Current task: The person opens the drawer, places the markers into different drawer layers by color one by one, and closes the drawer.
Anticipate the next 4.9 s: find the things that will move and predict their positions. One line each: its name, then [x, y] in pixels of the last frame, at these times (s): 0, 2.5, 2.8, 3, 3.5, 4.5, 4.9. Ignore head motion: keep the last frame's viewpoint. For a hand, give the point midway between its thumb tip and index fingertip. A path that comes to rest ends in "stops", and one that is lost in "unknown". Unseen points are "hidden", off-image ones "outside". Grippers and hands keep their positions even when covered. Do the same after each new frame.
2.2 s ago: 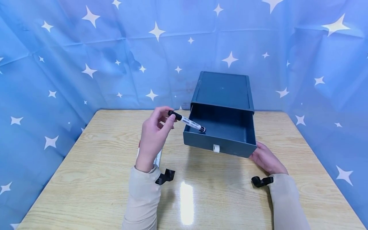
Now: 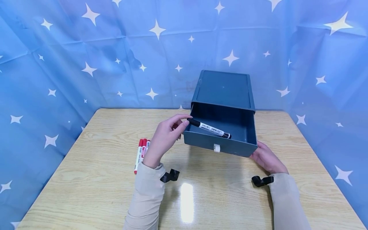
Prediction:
dark teal top drawer: [220, 132] [221, 132] [220, 132] [221, 131] [222, 129] [222, 123] [221, 122]
left hand: [194, 120] [189, 136] [190, 136] [191, 135] [194, 131] [195, 122] [195, 121]

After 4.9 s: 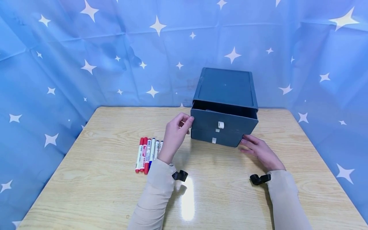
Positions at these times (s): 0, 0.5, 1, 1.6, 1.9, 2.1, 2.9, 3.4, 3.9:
dark teal top drawer: [223, 120] [223, 117] [223, 116] [222, 114] [223, 114] stops
left hand: [197, 120] [196, 121] [198, 121] [199, 121] [199, 122] [199, 122] [208, 129] [218, 130] [222, 131]

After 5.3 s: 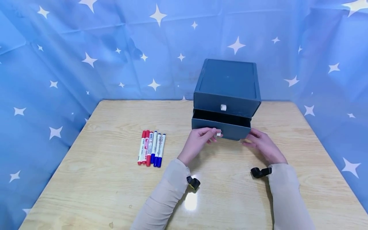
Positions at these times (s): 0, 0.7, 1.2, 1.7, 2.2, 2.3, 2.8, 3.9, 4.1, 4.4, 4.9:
dark teal middle drawer: [221, 126] [221, 128] [221, 128] [220, 132] [219, 136] stops
left hand: [223, 131] [221, 132] [221, 134] [223, 145] [222, 152] [223, 152] [225, 153] [175, 128] [173, 129] [171, 132] [174, 136]

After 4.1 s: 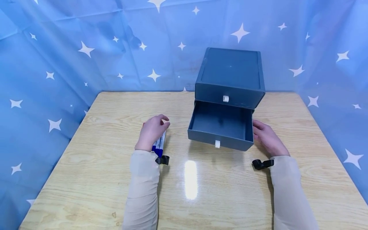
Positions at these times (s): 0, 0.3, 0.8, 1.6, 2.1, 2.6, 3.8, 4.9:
blue-capped marker: [163, 142] [163, 142] [168, 142] [169, 141] [170, 137] [172, 137] [176, 117] [179, 108]
left hand: [174, 122] [172, 125] [175, 129] [178, 128] [180, 126] [180, 125] [179, 110] [173, 102]

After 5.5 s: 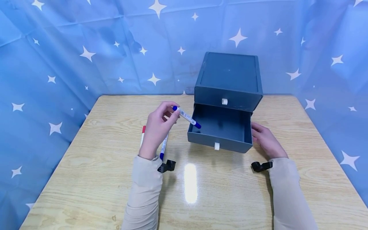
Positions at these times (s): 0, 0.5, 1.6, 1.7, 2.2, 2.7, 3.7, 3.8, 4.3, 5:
blue-capped marker: [187, 118] [192, 122] [206, 128] [207, 128] [209, 131] hidden hidden hidden hidden hidden
left hand: [183, 109] [188, 113] [197, 121] [198, 122] [199, 125] [199, 124] [179, 118] [178, 120] [175, 131] [175, 134]

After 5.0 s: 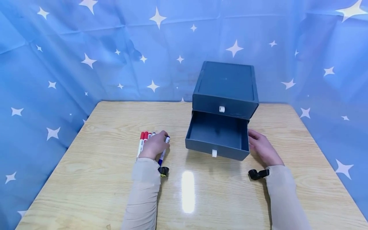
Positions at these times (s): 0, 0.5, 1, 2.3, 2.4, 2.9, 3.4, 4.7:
blue-capped marker: [164, 151] [164, 150] [167, 147] [173, 139] [172, 139] [176, 133] [180, 127] [193, 128]
left hand: [173, 140] [175, 137] [177, 133] [178, 128] [179, 128] [180, 125] [180, 120] [189, 124]

